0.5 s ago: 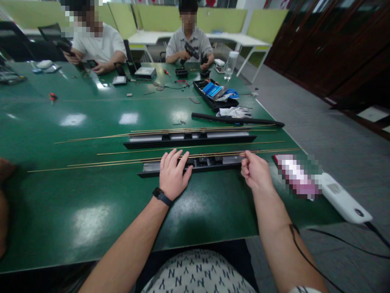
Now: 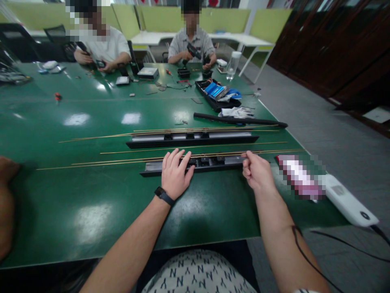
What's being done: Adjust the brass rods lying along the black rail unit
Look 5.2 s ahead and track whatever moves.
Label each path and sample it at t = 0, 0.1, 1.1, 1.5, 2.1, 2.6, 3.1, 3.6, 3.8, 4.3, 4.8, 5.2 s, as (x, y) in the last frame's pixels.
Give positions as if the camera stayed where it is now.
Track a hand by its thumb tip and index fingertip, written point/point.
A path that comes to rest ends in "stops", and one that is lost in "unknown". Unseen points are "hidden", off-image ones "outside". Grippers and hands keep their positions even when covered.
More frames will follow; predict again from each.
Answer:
long thin brass rod: (180, 157) (183, 157) (192, 156) (191, 157) (194, 156) (193, 156) (193, 157) (189, 157) (189, 157) (195, 156) (188, 157) (188, 157)

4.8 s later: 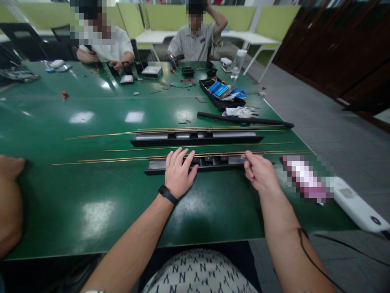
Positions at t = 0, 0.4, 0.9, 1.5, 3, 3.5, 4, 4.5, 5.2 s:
long thin brass rod: (191, 156) (191, 156) (193, 156) (188, 156) (182, 157) (179, 157) (178, 158) stops

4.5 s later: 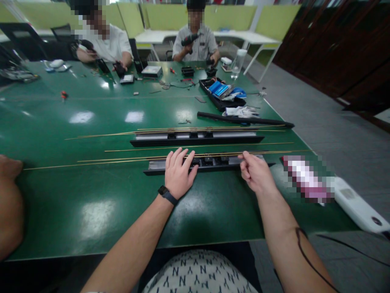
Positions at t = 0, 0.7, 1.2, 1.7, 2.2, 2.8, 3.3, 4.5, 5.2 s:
right hand: (243, 149)/(240, 156) (242, 151)/(241, 156) (242, 153)/(240, 156) (243, 152)/(242, 155) (247, 150)/(247, 155) (248, 151)/(248, 155) (249, 151)/(248, 155) (247, 150)/(247, 155) (251, 151)/(250, 155)

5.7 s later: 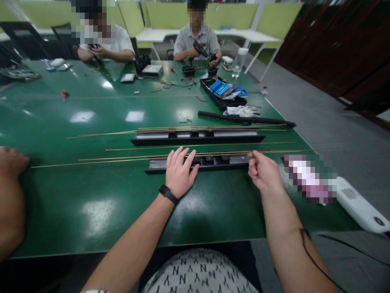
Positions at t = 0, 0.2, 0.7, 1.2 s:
right hand: (252, 151)/(251, 154) (252, 151)/(251, 154) (244, 150)/(243, 155) (252, 151)/(252, 154)

